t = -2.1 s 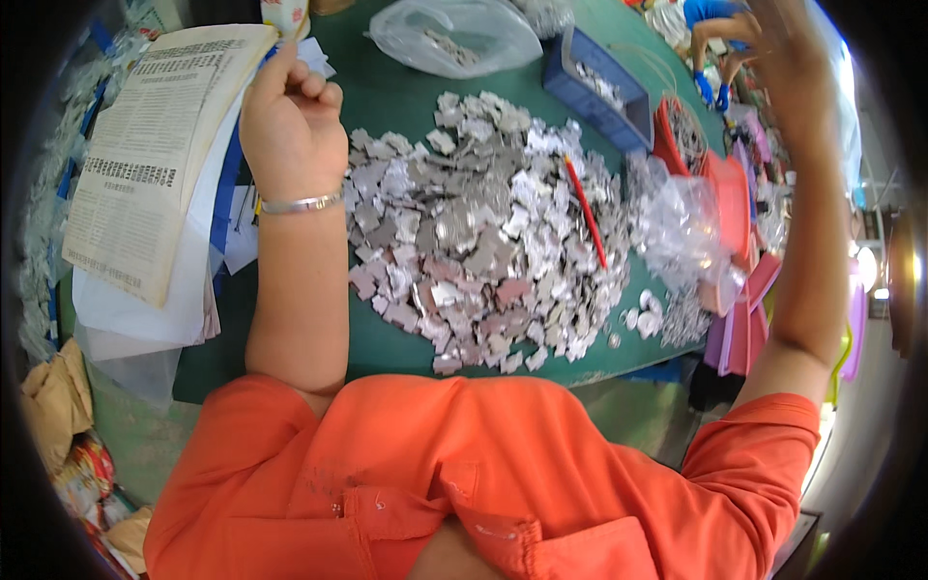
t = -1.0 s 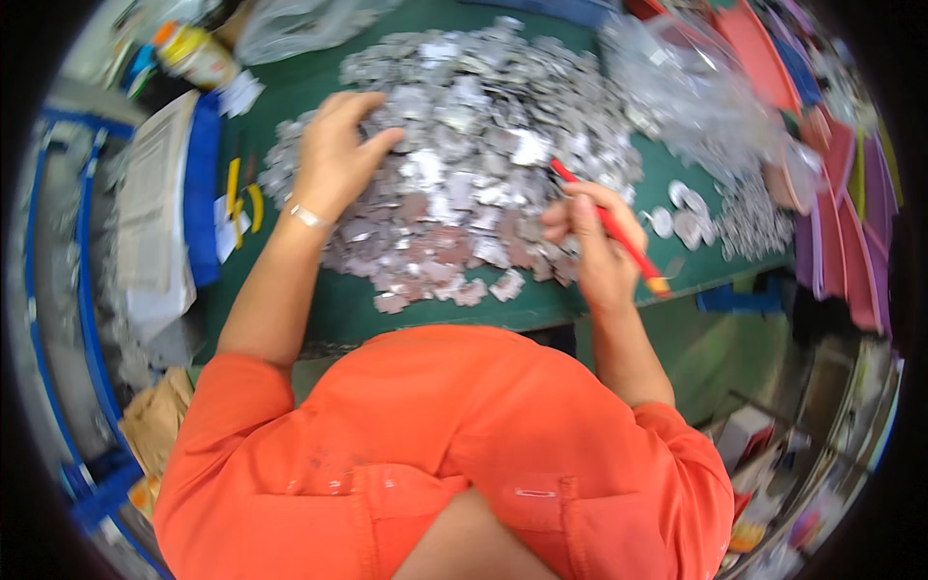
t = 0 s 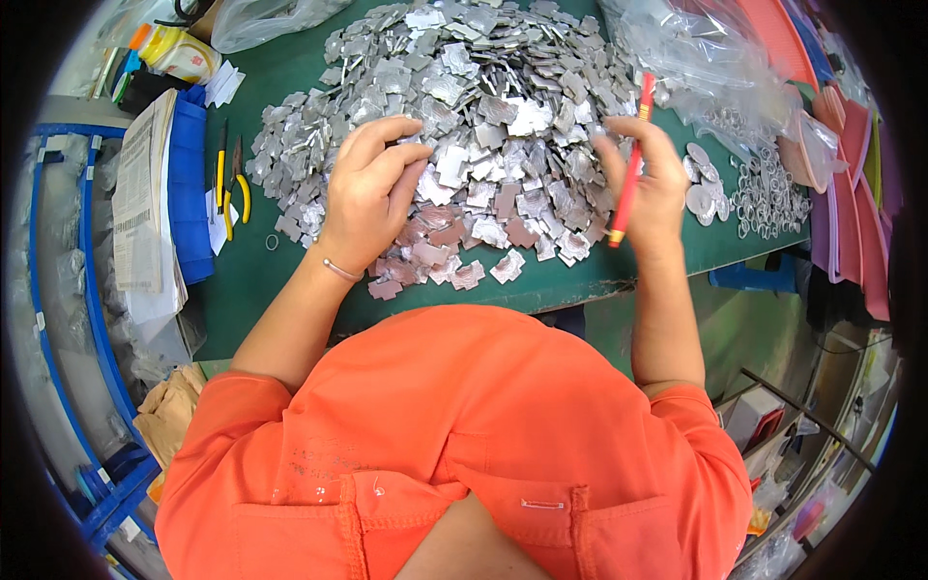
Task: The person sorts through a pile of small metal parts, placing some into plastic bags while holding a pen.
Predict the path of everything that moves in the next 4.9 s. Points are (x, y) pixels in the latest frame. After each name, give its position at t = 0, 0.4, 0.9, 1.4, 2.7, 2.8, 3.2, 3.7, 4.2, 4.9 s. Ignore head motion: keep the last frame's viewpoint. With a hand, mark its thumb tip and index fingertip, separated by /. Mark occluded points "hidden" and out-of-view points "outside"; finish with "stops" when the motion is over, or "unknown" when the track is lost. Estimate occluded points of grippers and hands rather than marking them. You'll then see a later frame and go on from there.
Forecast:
red pencil: (634, 159) (605, 160) (541, 193) (548, 207) (541, 207) (542, 207) (546, 204) (559, 183) (579, 132) (545, 194)
flat tabbed metal piece: hidden (397, 141) (453, 186) (458, 196) (443, 192) (444, 192) (445, 195) (442, 195) (427, 185) (438, 182)
left hand: (418, 163)/(423, 150) (391, 167)/(388, 147) (423, 184)/(433, 160) (428, 205)/(435, 182) (413, 191)/(422, 166) (416, 194)/(425, 169) (417, 198)/(423, 181) (419, 202)/(425, 176) (403, 192)/(413, 160) (418, 196)/(426, 166)
right hand: (603, 144)/(621, 129) (562, 133)/(576, 134) (473, 206)/(500, 163) (477, 214)/(510, 189) (465, 215)/(500, 188) (467, 215)/(503, 187) (469, 213)/(508, 180) (526, 156)/(521, 111) (587, 120)/(576, 50) (495, 171)/(499, 122)

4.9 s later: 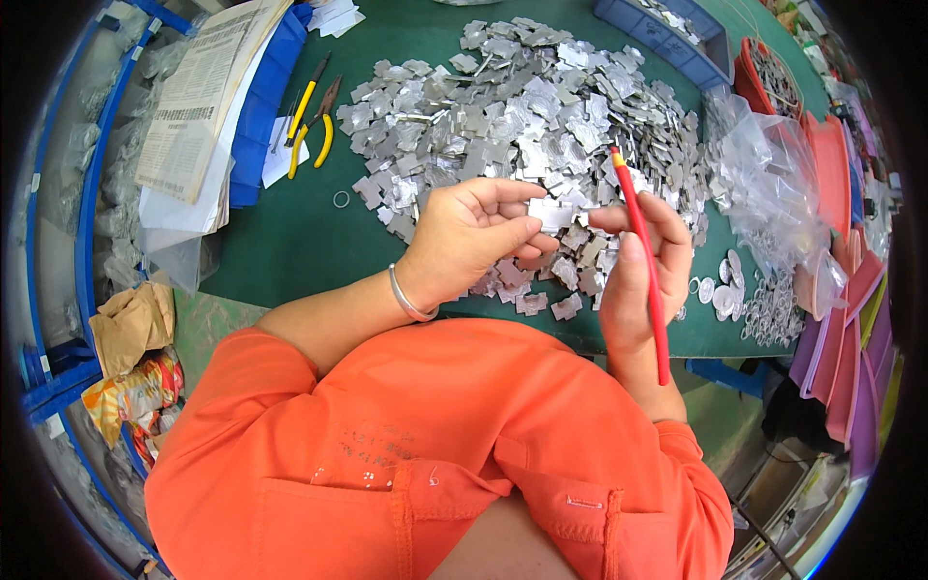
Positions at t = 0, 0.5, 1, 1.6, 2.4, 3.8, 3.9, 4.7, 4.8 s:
red pencil: (647, 264) (622, 293) (647, 272) (610, 272) (618, 275) (603, 171) (602, 172) (634, 173) (635, 215)
flat tabbed metal piece: (552, 215) (546, 219) (550, 217) (555, 221) (535, 168) hidden hidden hidden hidden
left hand: (534, 220)/(542, 194) (533, 224)/(540, 199) (532, 223)/(539, 199) (530, 205)/(539, 213) (513, 170)/(516, 141) (527, 199)/(530, 172) (526, 204)/(528, 180) (482, 158)/(486, 146) (499, 171)/(513, 166)
right hand: (622, 232)/(640, 194) (573, 244)/(589, 253) (600, 229)/(609, 228) (563, 232)/(598, 226) (593, 231)/(610, 228) (580, 149)/(602, 132) (580, 150)/(602, 132) (614, 144)/(628, 141) (609, 168)/(619, 167)

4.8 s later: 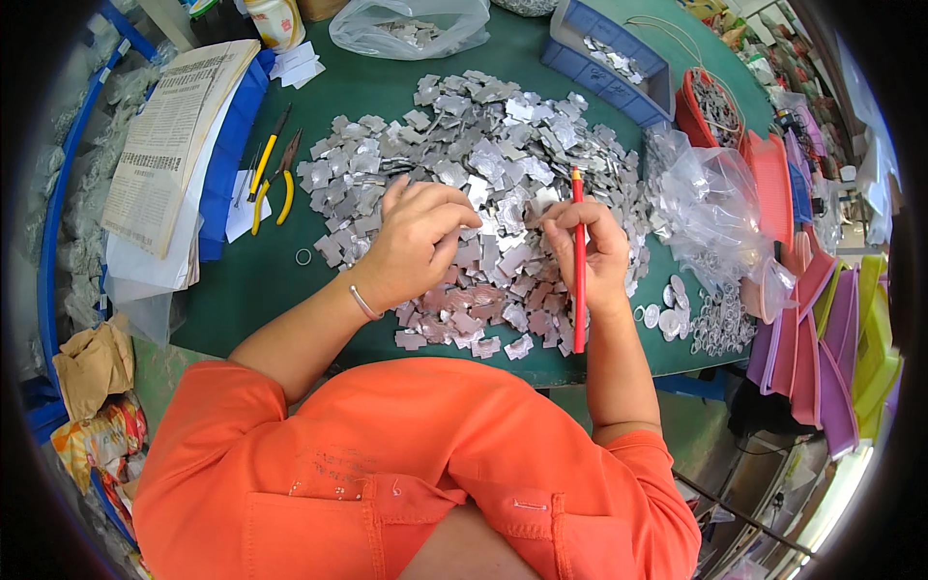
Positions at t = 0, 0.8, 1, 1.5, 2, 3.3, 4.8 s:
red pencil: (580, 261) (585, 158) (590, 162) (581, 156) (580, 159) (545, 276) (544, 296)
flat tabbed metal piece: hidden hidden hidden hidden hidden (488, 229) (507, 250)
yellow-handled pliers: (280, 180) (280, 180) (273, 178) (258, 173) stops
left hand: (453, 228)/(466, 224) (393, 166)/(393, 155) (317, 164)/(317, 149) (281, 162)/(279, 148) (364, 132)/(354, 127) (468, 236)/(467, 214) (483, 277)/(485, 264)
right hand: (554, 220)/(564, 219) (570, 133)/(583, 132) (571, 133)/(585, 134) (569, 135)/(582, 133) (570, 133)/(582, 131) (503, 241)/(532, 230) (511, 267)/(541, 253)

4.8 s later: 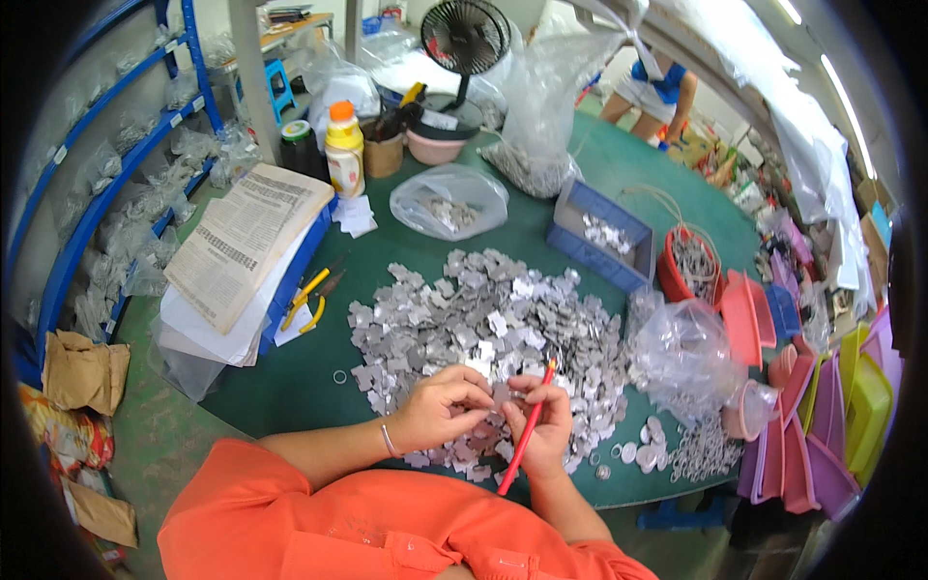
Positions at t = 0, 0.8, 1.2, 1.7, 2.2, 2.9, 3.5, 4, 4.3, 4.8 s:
red pencil: (528, 429) (513, 437) (510, 435) (566, 408) (560, 412) (594, 384) (521, 262) (514, 257) (526, 256) (556, 294)
flat tabbed metal piece: (502, 394) (498, 405) (485, 404) hidden hidden hidden hidden hidden hidden hidden
left hand: (482, 413)/(484, 403) (482, 402)/(482, 398) (470, 403)/(469, 396) (464, 379)/(473, 368) (476, 395)/(480, 375) (464, 285)/(454, 261) (493, 258)/(482, 249) (499, 258)/(489, 269) (494, 265)/(489, 266) (508, 278)/(513, 280)
right hand: (504, 407)/(528, 397) (495, 411)/(510, 411) (496, 411)/(508, 413) (563, 385)/(574, 384) (561, 383)/(571, 386) (578, 352)/(576, 350) (502, 251)/(504, 250) (500, 254)/(500, 255) (504, 259)/(503, 262) (534, 276)/(530, 273)

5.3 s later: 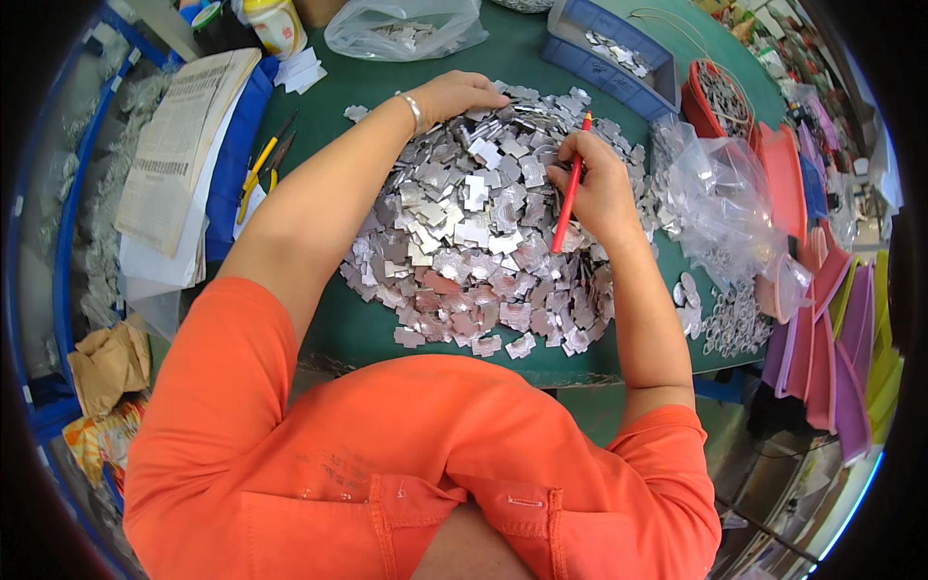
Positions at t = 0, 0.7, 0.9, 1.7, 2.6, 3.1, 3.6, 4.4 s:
red pencil: (573, 184) (640, 305) (689, 334) (580, 277) (551, 217) (508, 180) (547, 282) (549, 288)
flat tabbed metal piece: hidden hidden hidden hidden hidden hidden (486, 232) (507, 245)
round metal disc: hidden (635, 261) (695, 303) hidden hidden hidden hidden hidden
left hand: (511, 102)/(499, 113) (481, 170)/(480, 166) (485, 183)/(482, 172) (481, 281)/(487, 276) (480, 336)/(486, 340) (458, 266)/(462, 253) (474, 230)/(478, 212) (486, 251)/(485, 245)
right hand: (556, 177)/(574, 160) (643, 269)/(655, 270) (697, 317)/(702, 316) (579, 258)/(589, 253) (542, 193)/(551, 182) (495, 169)/(511, 153) (514, 248)/(541, 234) (520, 257)/(551, 260)

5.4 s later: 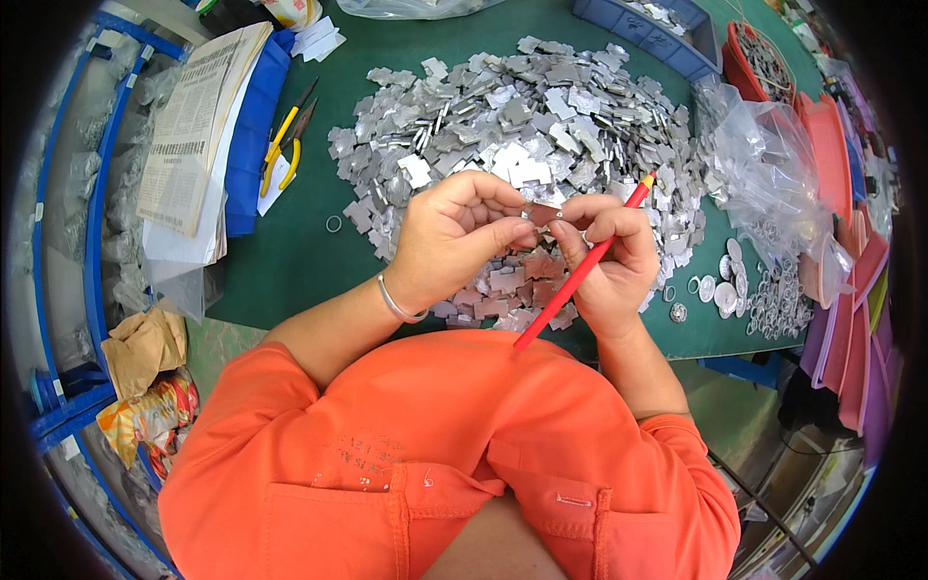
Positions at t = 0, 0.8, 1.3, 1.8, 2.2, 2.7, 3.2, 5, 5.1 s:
red pencil: (587, 265) (592, 262) (782, 196) (623, 282) (594, 252) (585, 242) (595, 192) (545, 127) (551, 127)
flat tabbed metal piece: (542, 215) (554, 219) (798, 159) hidden hidden hidden hidden hidden hidden
left hand: (522, 227)/(516, 198) (527, 225)/(526, 204) (508, 245)/(514, 238) (517, 333)/(533, 316) (539, 276)/(545, 263) (542, 202)/(545, 174) (493, 226)/(492, 216) (476, 193)/(484, 177) (476, 187)/(484, 168)
right hand: (556, 230)/(589, 234) (560, 235)/(593, 238) (783, 167)/(793, 182) (599, 263)/(620, 248) (579, 235)/(593, 218) (595, 227)/(593, 217) (592, 169)/(603, 162) (535, 107)/(553, 100) (539, 106)/(557, 101)

